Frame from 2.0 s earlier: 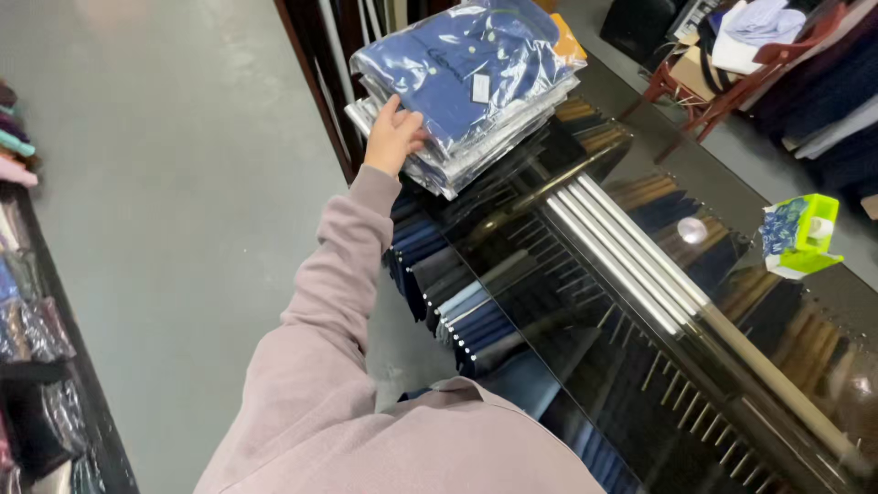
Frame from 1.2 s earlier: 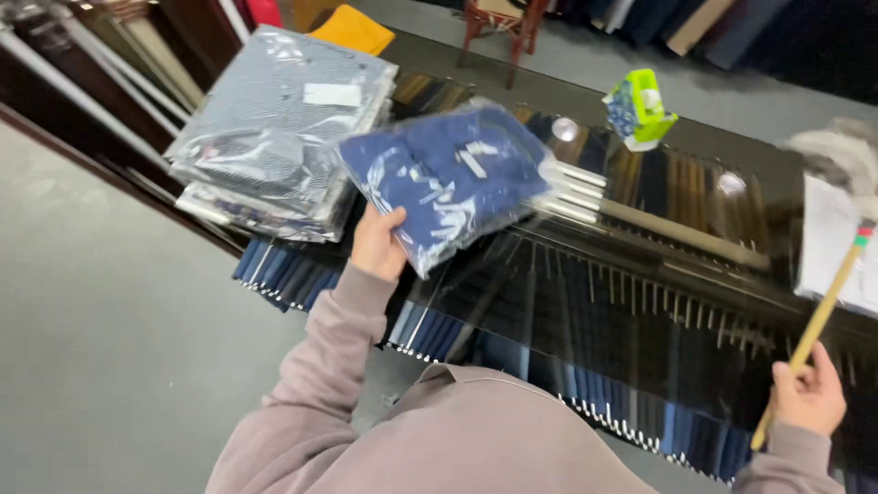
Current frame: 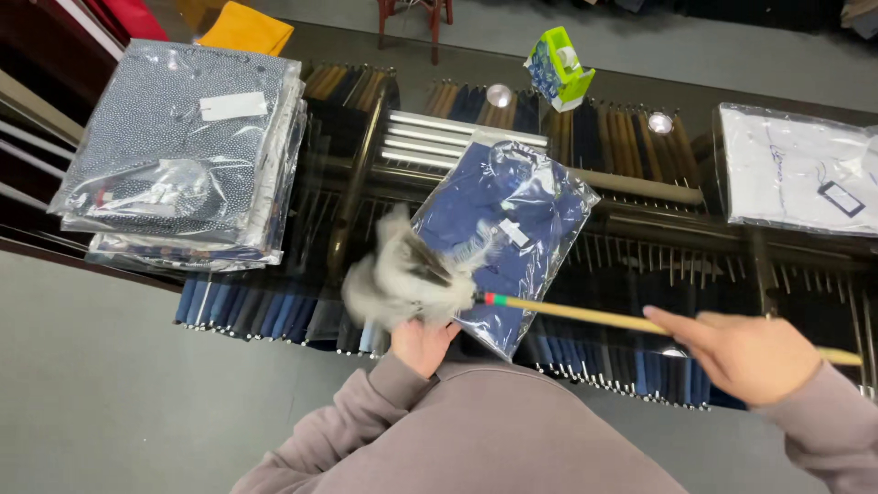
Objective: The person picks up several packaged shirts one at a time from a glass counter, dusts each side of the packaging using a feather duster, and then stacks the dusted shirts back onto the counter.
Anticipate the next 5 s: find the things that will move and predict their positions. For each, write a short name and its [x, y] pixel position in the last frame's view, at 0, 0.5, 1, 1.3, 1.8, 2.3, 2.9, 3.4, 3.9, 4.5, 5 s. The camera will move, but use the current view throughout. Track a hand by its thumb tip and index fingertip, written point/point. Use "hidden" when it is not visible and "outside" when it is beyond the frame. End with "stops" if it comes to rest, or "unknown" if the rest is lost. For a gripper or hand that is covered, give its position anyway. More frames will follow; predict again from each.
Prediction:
blue packaged shirt: [502, 242] [486, 254] [473, 246] [438, 229] [442, 226] [440, 231] [436, 227] [450, 212] [479, 201] [470, 215] [500, 257]
feather duster: [519, 303] [496, 235] [675, 135] [646, 172] [621, 296] [615, 265] [623, 223] [695, 123] [697, 165] [480, 223] [651, 164]
left hand: [404, 289]/[448, 277] [392, 295]/[441, 283] [408, 259]/[402, 243] [372, 192]/[360, 170] [372, 195]/[371, 169] [370, 193]/[371, 166] [368, 192]/[368, 169] [379, 172]/[387, 157] [452, 247]/[473, 253] [482, 318]/[467, 264] [439, 306]/[442, 285]
right hand: [703, 336]/[667, 298] [650, 249]/[615, 213] [796, 239]/[786, 218] [781, 246]/[758, 219] [768, 257]/[734, 251] [762, 237]/[727, 223] [765, 278]/[738, 258] [781, 240]/[777, 210] [764, 298]/[758, 269] [605, 245]/[579, 226] [653, 270]/[667, 243]

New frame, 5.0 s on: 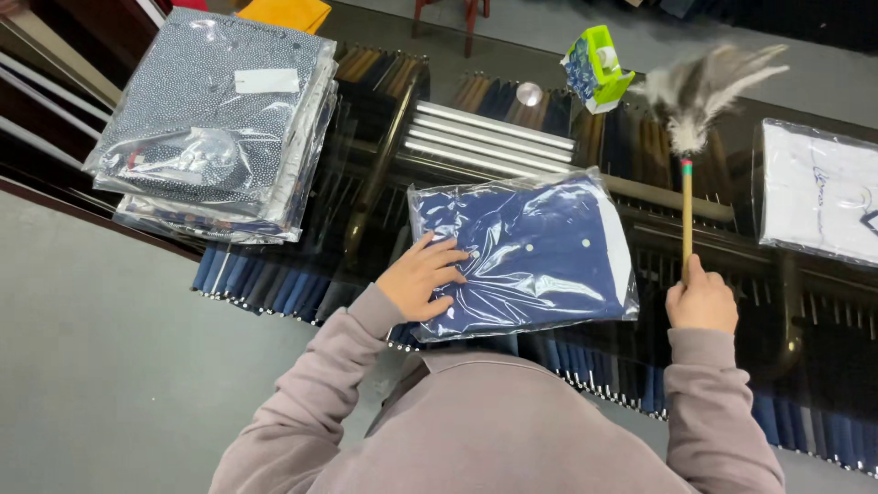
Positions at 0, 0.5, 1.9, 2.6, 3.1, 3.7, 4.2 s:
blue packaged shirt: [521, 257] [516, 257] [521, 256] [531, 257] [523, 263] [632, 202] [615, 298]
left hand: [455, 300]/[460, 279] [459, 301]/[468, 233] [414, 305]/[410, 292] [420, 307]/[418, 303] [431, 245]/[422, 216] [534, 207]/[588, 147] [501, 248]/[522, 241]
right hand: [676, 286]/[694, 259] [505, 299]/[494, 223] [615, 265]/[641, 258] [431, 198]/[437, 167] [599, 252]/[636, 232] [687, 228]/[621, 187] [757, 305]/[694, 269]

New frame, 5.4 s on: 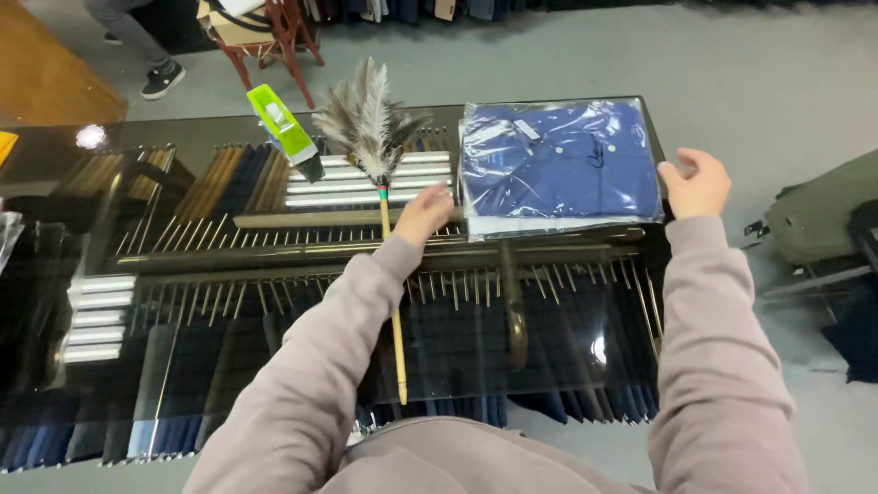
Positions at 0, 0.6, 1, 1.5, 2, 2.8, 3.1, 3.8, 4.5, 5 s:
grey speckled packaged shirt: outside outside outside outside [119, 338] [195, 342] [195, 342] [183, 346] [176, 345] [165, 329]
feather duster: [384, 209] [384, 209] [384, 209] [384, 209] [384, 209] [356, 203] [222, 323] [271, 219] [247, 351] [335, 448]
left hand: [452, 200]/[446, 183] [220, 446]/[235, 431] outside outside [49, 347]/[48, 308] [166, 389]/[173, 355] [171, 390]/[175, 354] [163, 390]/[170, 355] [101, 374]/[159, 351] [100, 439]/[127, 369]

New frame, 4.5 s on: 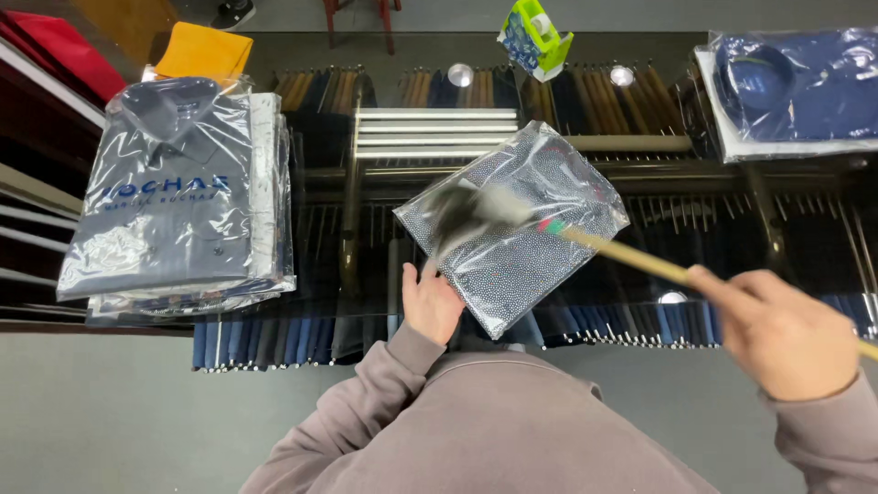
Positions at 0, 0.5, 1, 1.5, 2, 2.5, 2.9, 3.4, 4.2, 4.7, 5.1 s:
grey speckled packaged shirt: [514, 228] [520, 207] [513, 235] [492, 222] [480, 221] [480, 224] [551, 140] [588, 211] [579, 219] [566, 219] [594, 188]
feather duster: [576, 236] [611, 337] [717, 158] [650, 122] [643, 257] [631, 166] [699, 122] [661, 210] [609, 205] [681, 142] [613, 173]
left hand: [410, 261]/[453, 244] [443, 312]/[445, 254] [426, 230]/[417, 209] [409, 221]/[398, 194] [400, 219]/[392, 193] [400, 217]/[394, 194] [456, 143]/[453, 108] [577, 291]/[582, 280] [575, 314]/[570, 287] [558, 305]/[565, 284] [498, 266]/[499, 255]
right hand: [725, 306]/[689, 282] [793, 410]/[758, 375] outside/[862, 192] [798, 124]/[770, 112] [773, 196]/[735, 193] [766, 173]/[737, 167] [809, 182]/[794, 159] [810, 228]/[783, 207] [736, 196]/[703, 186] [770, 225]/[764, 199] [689, 235]/[692, 209]

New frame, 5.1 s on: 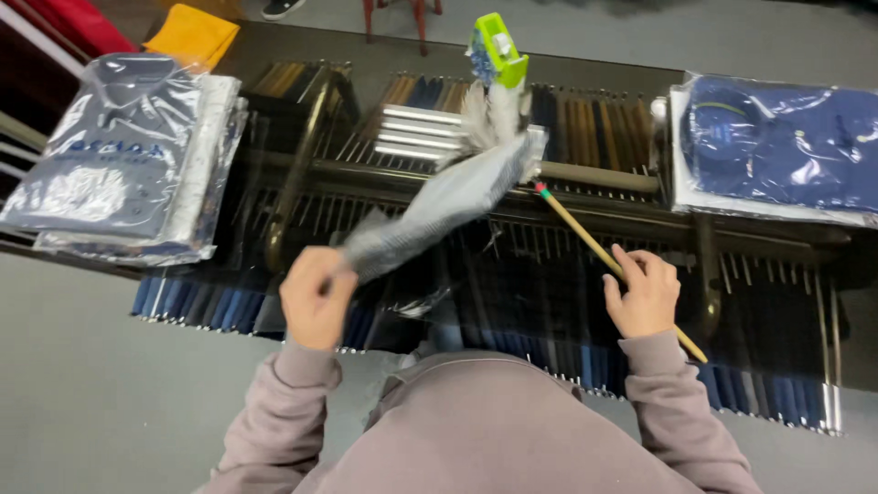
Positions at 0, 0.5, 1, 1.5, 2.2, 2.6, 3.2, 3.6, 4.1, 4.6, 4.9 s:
grey speckled packaged shirt: [442, 206] [383, 239] [378, 233] [379, 231] [431, 249] [593, 271] [812, 125] [812, 120] [799, 123] [765, 131] [765, 131]
feather duster: [551, 200] [538, 186] stops
left hand: [356, 266]/[360, 256] [323, 223]/[298, 190] [349, 227]/[327, 191] [344, 228]/[314, 192] [362, 234]/[358, 186] [490, 257]/[491, 202] [692, 114]/[674, 97] [691, 118]/[672, 104] [680, 114]/[666, 111] [565, 293]/[554, 306] [410, 361]/[414, 375]
right hand: [607, 276]/[613, 250] [468, 263]/[467, 210] [473, 286]/[438, 194] [462, 228]/[470, 182] [537, 282]/[549, 250] [693, 317]/[706, 286] outside outside [871, 124]/[877, 127] [699, 306]/[689, 300] [457, 337]/[452, 336]

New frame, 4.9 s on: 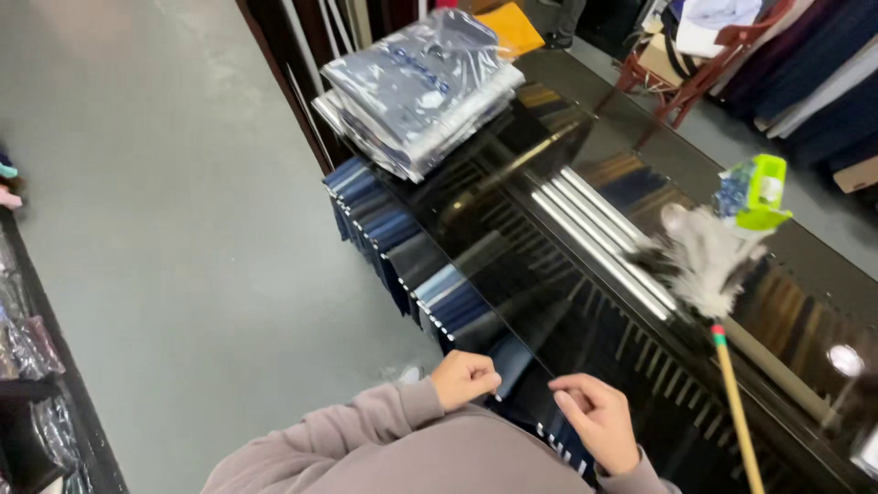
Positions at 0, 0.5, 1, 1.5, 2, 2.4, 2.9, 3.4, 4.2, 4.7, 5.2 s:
slate grey Rochas packaged shirt: [418, 71] [422, 77] [440, 123] [536, 277] [560, 308] [549, 344] [550, 346] [599, 319] [628, 333] [624, 323] [546, 301]
feather duster: [722, 346] [722, 346] [722, 346] [723, 356] [697, 304] [815, 113] [746, 154] [557, 323] [665, 376] [638, 475] [797, 442]
left hand: [498, 376]/[492, 390] [378, 297]/[380, 312] [356, 213]/[376, 205] [477, 232]/[488, 226] [495, 288]/[500, 277] [476, 338]/[478, 322] [475, 338]/[477, 325] [520, 301]/[535, 292] [551, 324]/[565, 310] [545, 306]/[559, 304] [515, 237]/[530, 212]
right hand: [559, 391]/[553, 386] [470, 91]/[479, 103] [461, 121]/[458, 123] [726, 442]/[753, 441] [789, 416]/[781, 385] [877, 164]/[873, 157] outside/[873, 150] [707, 410]/[681, 371] outside/[827, 428] outside outside

